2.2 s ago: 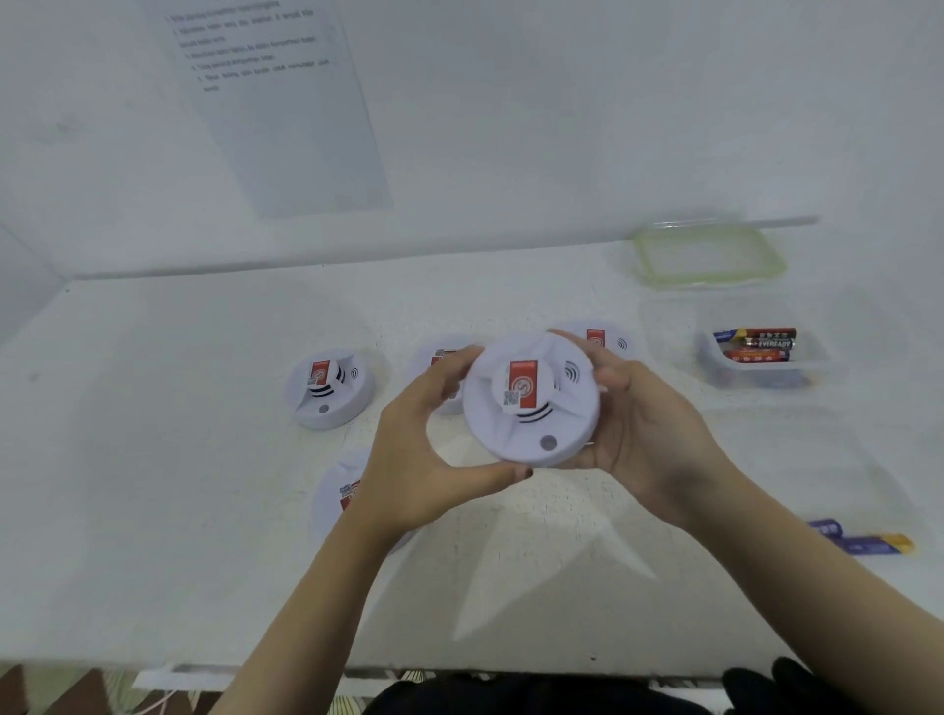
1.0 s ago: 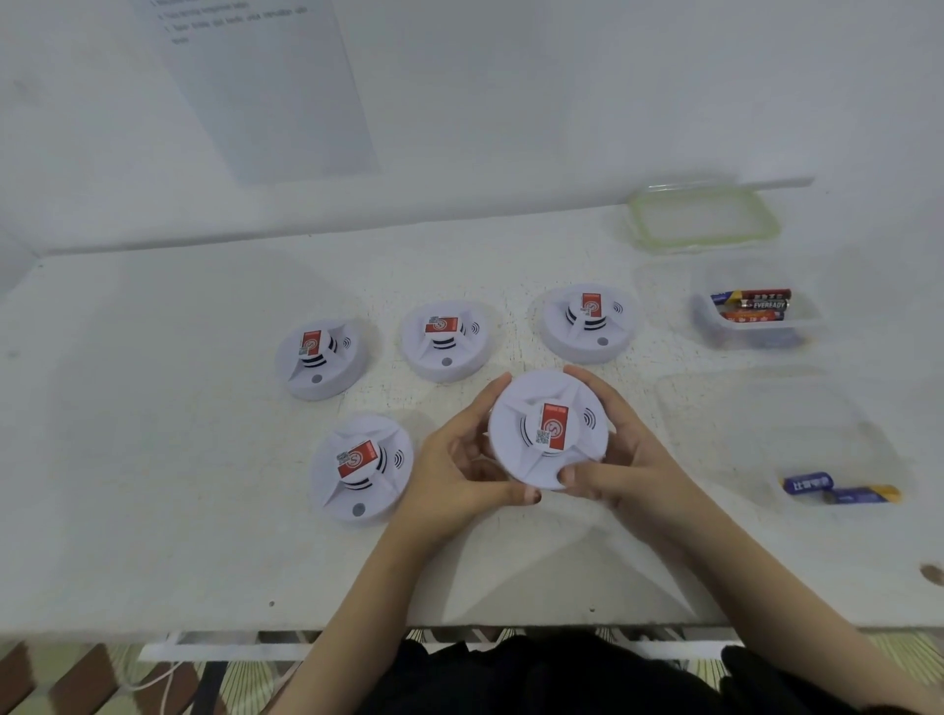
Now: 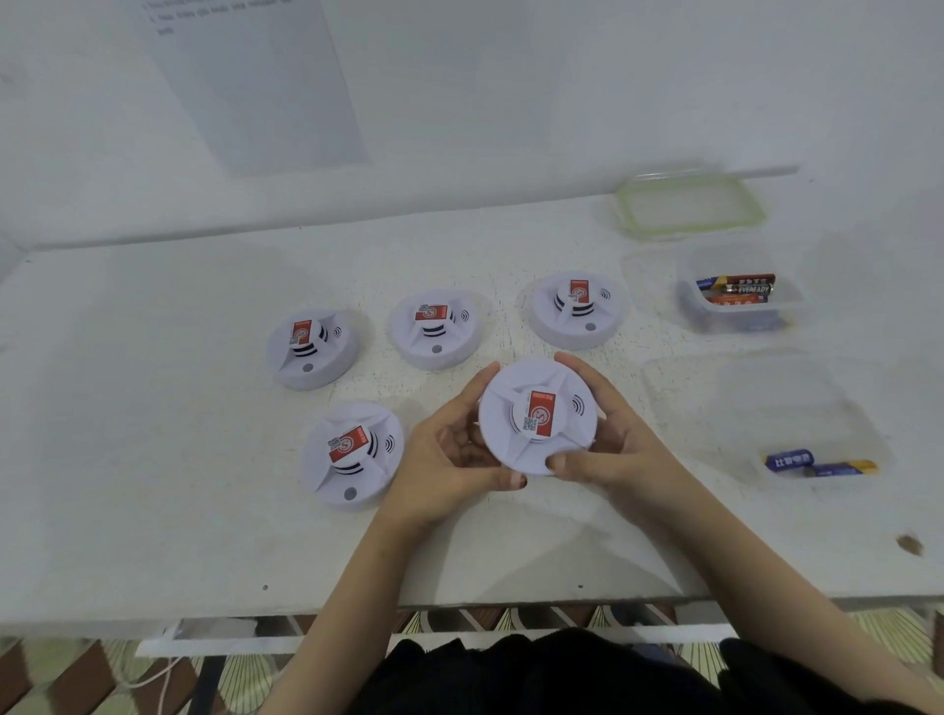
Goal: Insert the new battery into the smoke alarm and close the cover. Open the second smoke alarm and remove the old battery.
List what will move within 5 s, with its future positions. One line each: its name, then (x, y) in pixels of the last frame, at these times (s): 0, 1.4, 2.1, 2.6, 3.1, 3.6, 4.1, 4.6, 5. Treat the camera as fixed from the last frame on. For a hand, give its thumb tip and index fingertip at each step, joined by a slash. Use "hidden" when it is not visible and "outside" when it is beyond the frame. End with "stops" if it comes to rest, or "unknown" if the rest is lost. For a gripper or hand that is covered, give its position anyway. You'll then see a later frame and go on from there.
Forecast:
white round smoke alarm: (538, 416) (538, 418) (539, 416) (537, 415) (538, 416) (564, 431) (559, 433) (563, 447) (563, 447)
white round smoke alarm: (352, 453) (352, 453) (352, 453) (352, 453) (352, 453) (352, 453) (352, 453) (412, 405) (518, 383)
left hand: (527, 479)/(498, 370) (525, 478)/(502, 373) (524, 472)/(500, 372) (526, 476)/(503, 374) (532, 480)/(506, 373) (563, 484)/(534, 389) (448, 456)/(423, 371) (451, 458)/(420, 354) (547, 411)/(479, 325)
right hand: (549, 463)/(546, 367) (574, 437)/(554, 366) (573, 439)/(553, 367) (570, 437)/(551, 365) (572, 440)/(552, 373) (606, 439)/(584, 382) (604, 416)/(581, 387) (611, 405)/(587, 376) (578, 381)/(559, 328)

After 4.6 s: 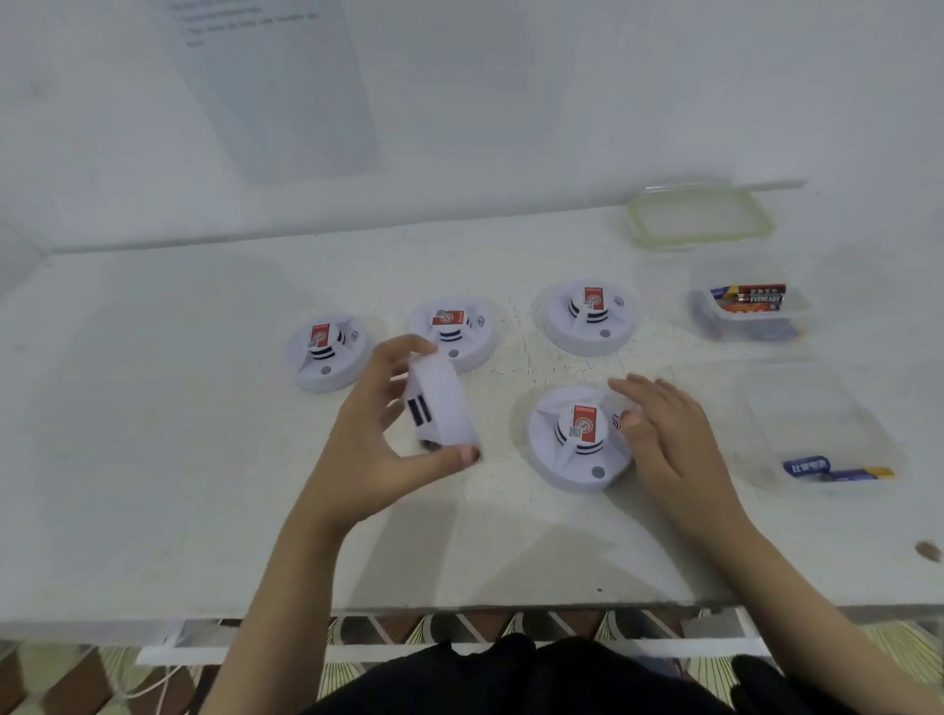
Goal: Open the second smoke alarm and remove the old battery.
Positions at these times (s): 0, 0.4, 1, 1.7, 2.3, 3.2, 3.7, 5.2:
white round smoke alarm: (440, 404) (550, 382) (541, 427) (505, 454) (442, 474) (345, 407) (505, 365) (872, 330)
white smoke alarm cover plate: hidden (558, 372) (541, 424) (510, 442) (464, 442) (464, 462) (493, 458) (493, 458)
blue and yellow AA battery: hidden hidden hidden hidden hidden (377, 377) (509, 355) (737, 350)
blue and yellow AA battery: hidden hidden hidden hidden hidden (362, 389) (509, 357) (800, 338)
left hand: (475, 458)/(444, 355) (575, 411)/(503, 328) (554, 498)/(528, 368) (528, 524)/(491, 383) (476, 526)/(438, 416) (414, 443)/(297, 355) (542, 414)/(453, 311) (809, 405)/(762, 276)
right hand: (630, 409)/(604, 381) (602, 383)/(582, 332) (537, 473)/(509, 381) (518, 501)/(473, 402) (488, 488)/(451, 414) (454, 439)/(419, 380) (530, 350)/(501, 324) (826, 342)/(819, 295)

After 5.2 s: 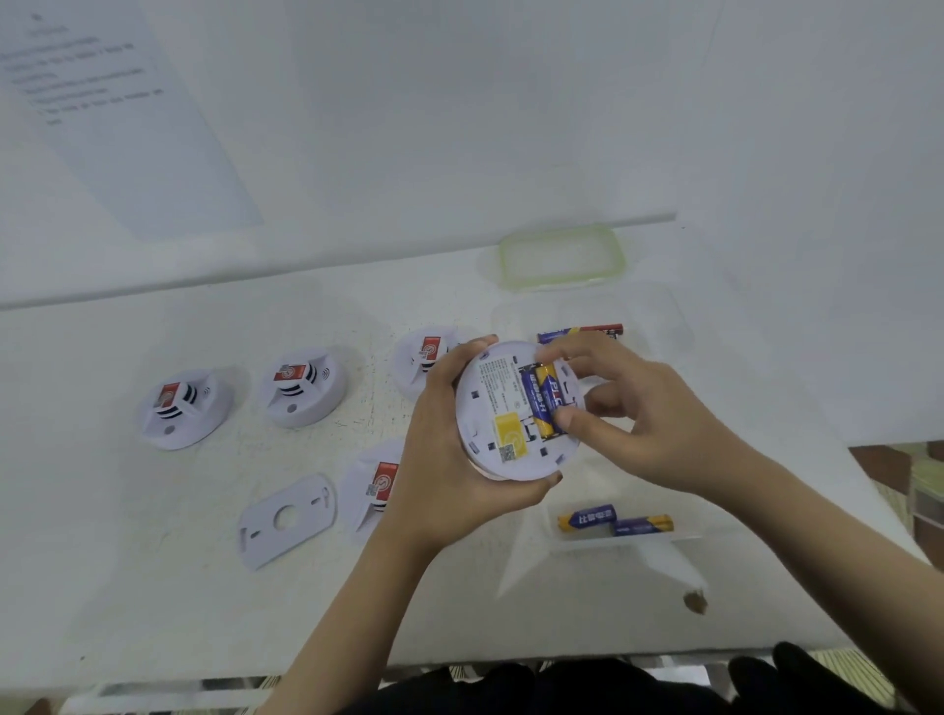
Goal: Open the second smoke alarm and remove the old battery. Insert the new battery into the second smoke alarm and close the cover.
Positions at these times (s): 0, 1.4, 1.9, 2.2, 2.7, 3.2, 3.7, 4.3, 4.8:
white round smoke alarm: (518, 411) (556, 413) (580, 419) (580, 415) (569, 417) (503, 378) (507, 336) (518, 333) (541, 315)
blue and yellow AA battery: (553, 397) (631, 512) (547, 516) stops
blue and yellow AA battery: (537, 401) (591, 406) (614, 414) (614, 411) (614, 413) (656, 455) (644, 433) stops
red and black AA battery: hidden hidden hidden hidden (598, 349) (598, 349) (583, 350) (590, 282) (571, 282)
left hand: (554, 464)/(490, 344) (598, 467)/(527, 346) (620, 477)/(561, 345) (621, 470)/(569, 345) (614, 476)/(551, 354) (548, 426)/(478, 329) (555, 378)/(473, 306) (558, 373)/(483, 286) (577, 356)/(512, 268)
right hand: (554, 406)/(536, 362) (624, 423)/(593, 377) (618, 440)/(587, 389) (620, 434)/(591, 398) (611, 445)/(579, 402) (658, 454)/(637, 452) (591, 336)/(583, 334) (590, 275)/(582, 260) (572, 276)/(567, 262)

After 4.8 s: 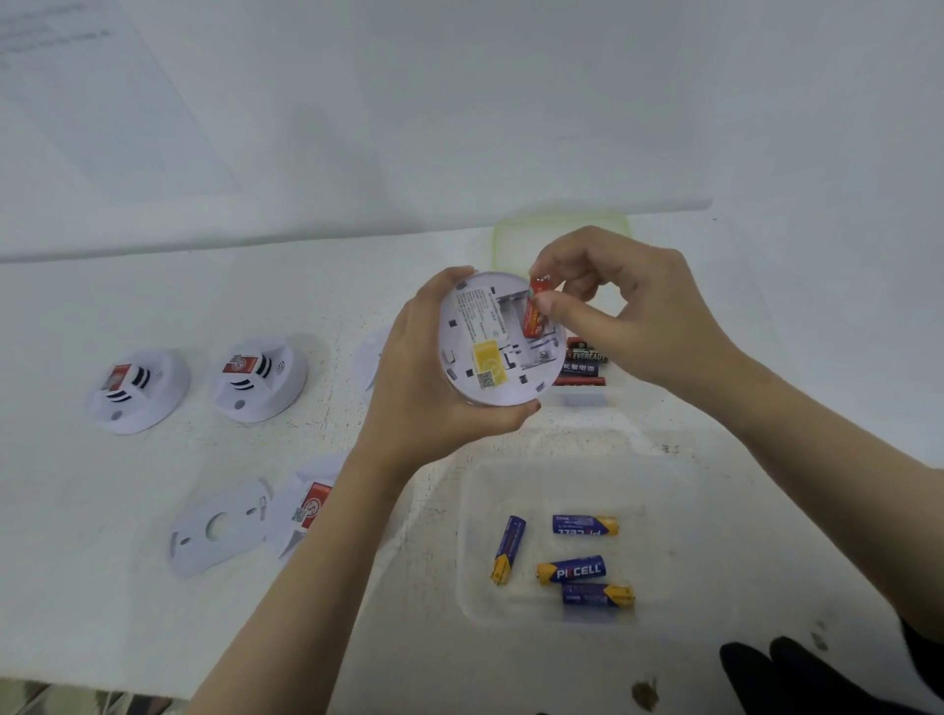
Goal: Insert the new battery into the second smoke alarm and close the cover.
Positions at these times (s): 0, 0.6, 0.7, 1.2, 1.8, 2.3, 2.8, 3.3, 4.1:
white round smoke alarm: (501, 339) (495, 317) (488, 316) (486, 316) (475, 335) (475, 339) (472, 339) (491, 354) (482, 392)
red and black AA battery: (537, 305) (531, 304) (524, 302) (514, 303) (501, 321) (502, 328) (497, 326) (521, 340) (521, 373)
red and black AA battery: (581, 379) (581, 379) (581, 379) (581, 379) (571, 370) (624, 377) (618, 369) (571, 337) (512, 407)
left hand: (538, 395)/(474, 276) (539, 368)/(461, 245) (534, 365)/(453, 245) (525, 366)/(455, 255) (516, 385)/(449, 273) (516, 392)/(449, 281) (510, 389)/(444, 282) (532, 406)/(460, 289) (535, 451)/(443, 318)
right hand: (542, 294)/(535, 278) (543, 274)/(513, 268) (542, 289)/(506, 273) (578, 350)/(600, 352) (555, 370)/(604, 350) (608, 344)/(623, 354) (600, 356)/(591, 346) (578, 318)/(589, 299) (515, 424)/(496, 301)

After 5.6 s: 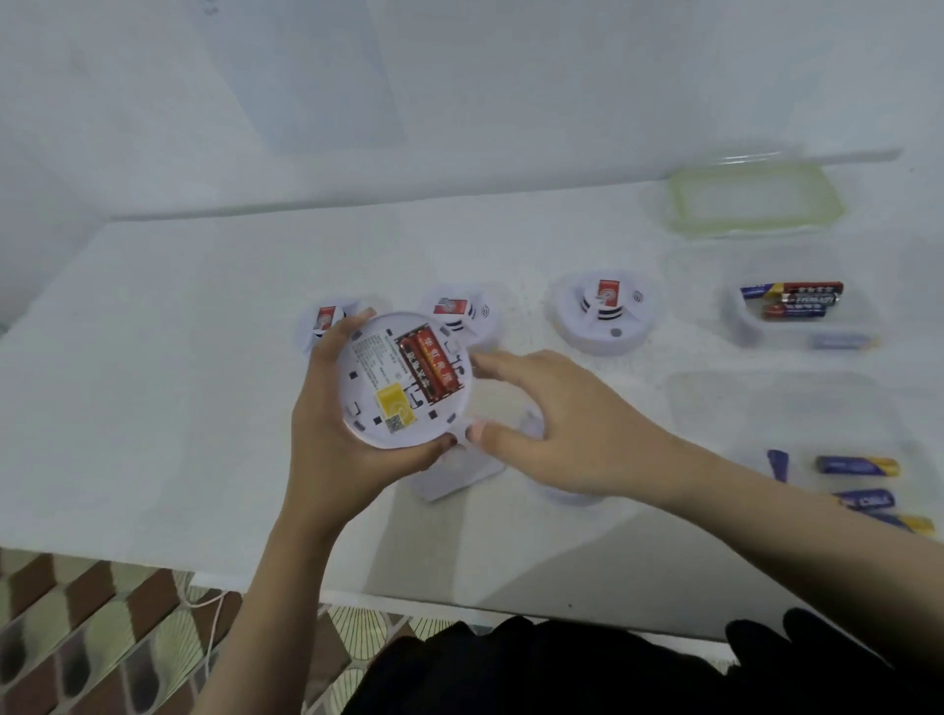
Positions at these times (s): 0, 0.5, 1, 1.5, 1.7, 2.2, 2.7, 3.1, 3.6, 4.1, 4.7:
white round smoke alarm: (404, 380) (339, 415) (353, 424) (342, 427) (345, 426) (349, 425) (347, 426) (350, 426) (359, 424) stops
white smoke alarm cover plate: (460, 464) (454, 463) (377, 427) (359, 425) (360, 426) (371, 422) (366, 424) (368, 421) (371, 419) stops
red and black AA battery: (437, 361) (367, 401) hidden hidden hidden hidden hidden hidden hidden hidden hidden
red and black AA battery: (420, 369) (352, 406) hidden hidden hidden hidden hidden hidden hidden hidden hidden
left hand: (453, 433)/(373, 318) (370, 462)/(315, 360) (379, 481)/(331, 378) (374, 476)/(321, 384) (375, 473)/(321, 385) (378, 478)/(326, 381) (379, 476)/(323, 386) (379, 476)/(326, 381) (378, 475)/(342, 377) (371, 472)/(338, 377) (370, 471)/(342, 375)
right hand: (462, 417)/(443, 356) (454, 474)/(415, 412) (367, 464)/(358, 399) (359, 452)/(341, 394) (356, 456)/(341, 395) (372, 449)/(351, 393) (363, 451)/(348, 394) (368, 444)/(346, 388) (363, 444)/(349, 386) (372, 450)/(359, 379) (381, 446)/(372, 383)

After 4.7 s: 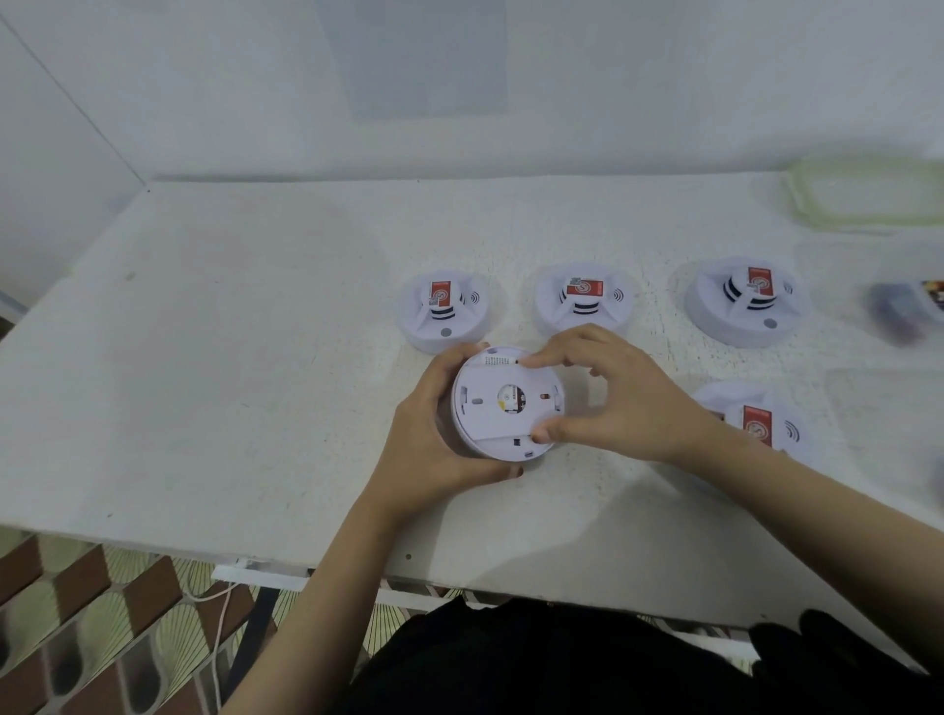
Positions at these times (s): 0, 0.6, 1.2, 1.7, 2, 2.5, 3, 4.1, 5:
white round smoke alarm: (506, 404) (504, 405) (500, 403) (501, 404) (505, 404) (504, 402) (493, 393) (522, 390) (525, 392)
left hand: (528, 462)/(487, 354) (521, 460)/(484, 352) (519, 457)/(479, 353) (521, 458)/(477, 352) (524, 457)/(479, 354) (513, 452)/(481, 354) (535, 442)/(462, 337) (524, 442)/(482, 340) (517, 455)/(487, 344)
right hand: (532, 434)/(522, 364) (501, 431)/(476, 364) (495, 433)/(482, 372) (509, 422)/(466, 371) (505, 421)/(471, 362) (489, 426)/(489, 370) (469, 432)/(495, 319) (538, 440)/(523, 337) (541, 443)/(527, 338)

